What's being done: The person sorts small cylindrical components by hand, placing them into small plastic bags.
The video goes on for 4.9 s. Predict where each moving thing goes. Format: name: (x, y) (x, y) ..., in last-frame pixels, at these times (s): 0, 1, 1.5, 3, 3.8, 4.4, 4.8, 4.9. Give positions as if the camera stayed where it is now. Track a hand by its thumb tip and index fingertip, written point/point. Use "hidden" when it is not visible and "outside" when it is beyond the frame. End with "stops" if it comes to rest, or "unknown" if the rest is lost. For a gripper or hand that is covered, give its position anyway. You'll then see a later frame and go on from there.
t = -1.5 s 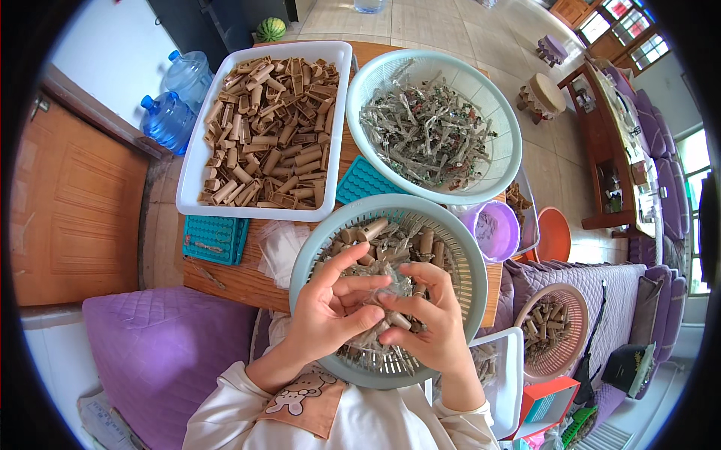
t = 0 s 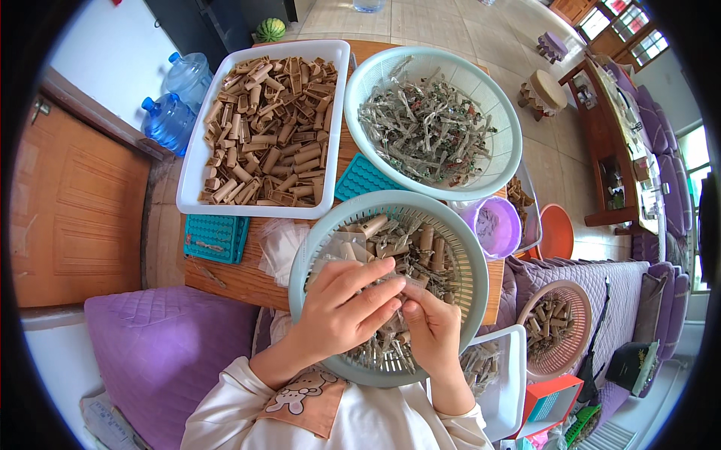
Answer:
small clear plastic bag: (397, 310) (383, 314) (395, 310) (418, 344) hidden hidden hidden hidden
small clear plastic bag: (340, 250) (340, 250) (340, 250) (340, 250) (340, 250) (372, 326) (355, 305) (351, 310)
left hand: (395, 300)/(399, 284) (359, 277)/(363, 276) (403, 324)/(388, 311) (393, 320)/(394, 311) (302, 250)/(293, 248) (362, 312)/(357, 286) (332, 296)/(337, 293) (330, 295)/(334, 292)
right hand: (403, 300)/(398, 281) (400, 323)/(395, 305) (407, 316)/(398, 296) (441, 305)/(427, 319) (481, 350)/(493, 338) (384, 327)/(391, 316) (391, 265)/(388, 243) (386, 239)/(378, 224)

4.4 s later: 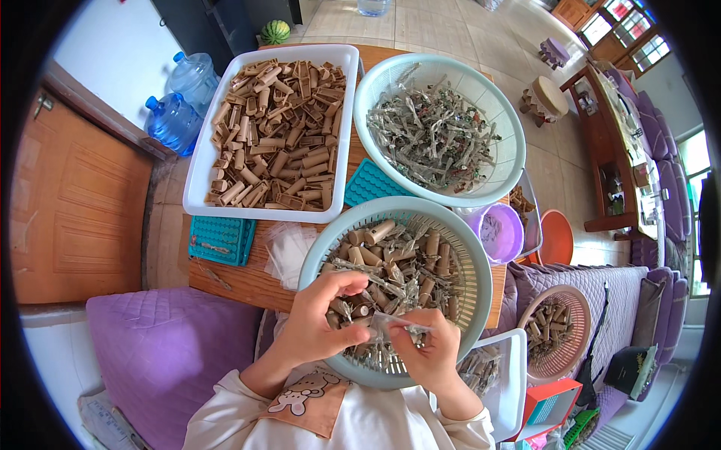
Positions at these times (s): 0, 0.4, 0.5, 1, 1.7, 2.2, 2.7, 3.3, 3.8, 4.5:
small clear plastic bag: (385, 327) (365, 308) (362, 313) (378, 295) (403, 300) (386, 286) (402, 293) (403, 311) (395, 309) (396, 300)
tan cylindrical component: (381, 232) (381, 232) (391, 229) (453, 215) (403, 267) (482, 269) (441, 275) (420, 307) (399, 309) (394, 315)
left hand: (374, 314)/(368, 289) (342, 299)/(347, 296) (340, 298)/(344, 295) (371, 318)/(378, 300) (396, 309)/(394, 285) (390, 306)/(385, 272) (393, 314)/(390, 277) (405, 328)/(408, 285) (403, 331)/(403, 281) (395, 303)/(388, 270)
right hand: (393, 329)/(401, 319) (401, 269)/(398, 248) (395, 244)/(388, 229) (465, 215)/(434, 204) (417, 271)/(406, 255) (478, 280)/(489, 253) (449, 289)/(459, 270) (426, 311)/(429, 293) (408, 318)/(409, 302) (408, 302)/(402, 274)

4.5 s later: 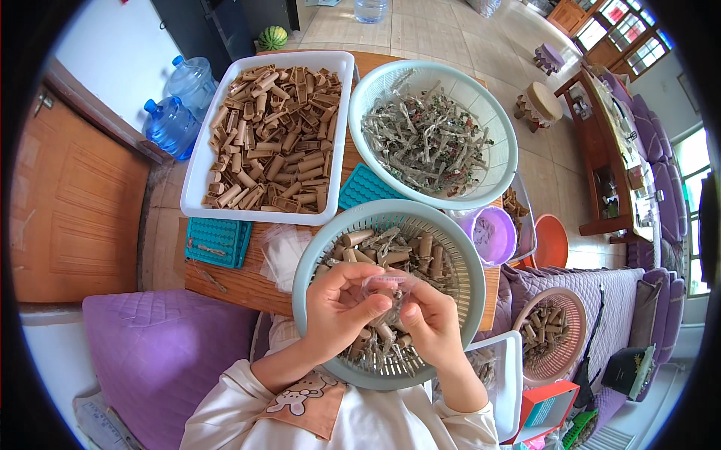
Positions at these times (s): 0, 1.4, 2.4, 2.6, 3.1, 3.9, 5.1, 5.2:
small clear plastic bag: (386, 297) (404, 327) hidden hidden hidden hidden hidden hidden
tan cylindrical component: (385, 313) (404, 334) hidden hidden hidden hidden hidden hidden
tan cylindrical component: hidden (438, 261) (438, 261) (438, 261) (438, 261) (424, 256) (469, 248) (454, 254)
small clear plastic bag: hidden hidden hidden hidden hidden (278, 247) (264, 286) (311, 311)
left hand: (387, 302)/(379, 270) (392, 302)/(388, 303) (300, 274)/(308, 272) (279, 278)/(287, 277) (272, 273)/(278, 269) (281, 262)/(264, 269) (265, 284)/(277, 275) (318, 313)/(333, 283)
right hand: (400, 301)/(394, 274) (420, 312)/(407, 300) (547, 380)/(522, 369) (526, 396)/(427, 435) (493, 352)/(455, 367) (429, 252)/(438, 243) (493, 248)/(449, 230) (481, 250)/(433, 235)

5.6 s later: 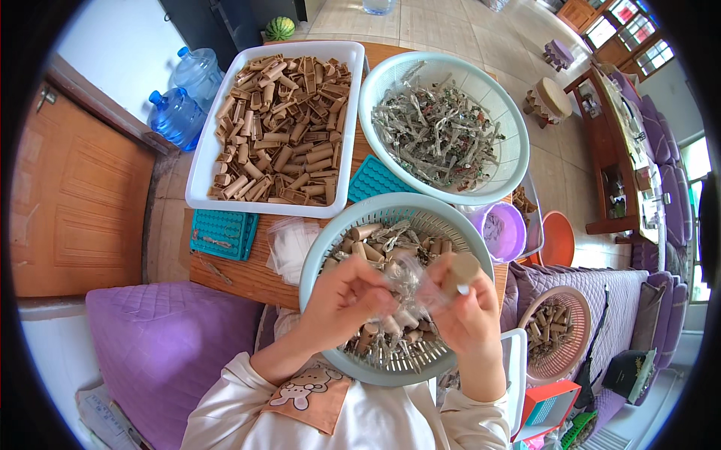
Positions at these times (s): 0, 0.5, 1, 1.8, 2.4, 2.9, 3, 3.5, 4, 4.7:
tan cylindrical component: (458, 273) (413, 272) (402, 284) (454, 295) (426, 299) (387, 334) (382, 332) (363, 326) hidden hidden
small clear plastic bag: (408, 281) (402, 340) (413, 311) (407, 297) (412, 307) (387, 329) (375, 347) (361, 327) (388, 310) (412, 282)
left hand: (386, 298)/(382, 286) (384, 330)/(383, 322) (388, 307)/(378, 300) (386, 312)/(388, 282) (414, 327)/(418, 286) (408, 298)/(408, 250) (406, 292)/(405, 250) (347, 269)/(353, 257) (384, 306)/(392, 299) (398, 280)/(406, 276)
right hand: (464, 293)/(428, 259) (424, 284)/(401, 271) (410, 296)/(397, 270) (446, 314)/(469, 290) (422, 308)/(431, 289) (392, 325)/(396, 301) (377, 329)/(380, 310) (369, 338)/(373, 321) (401, 306)/(394, 289) (408, 317)/(411, 287)

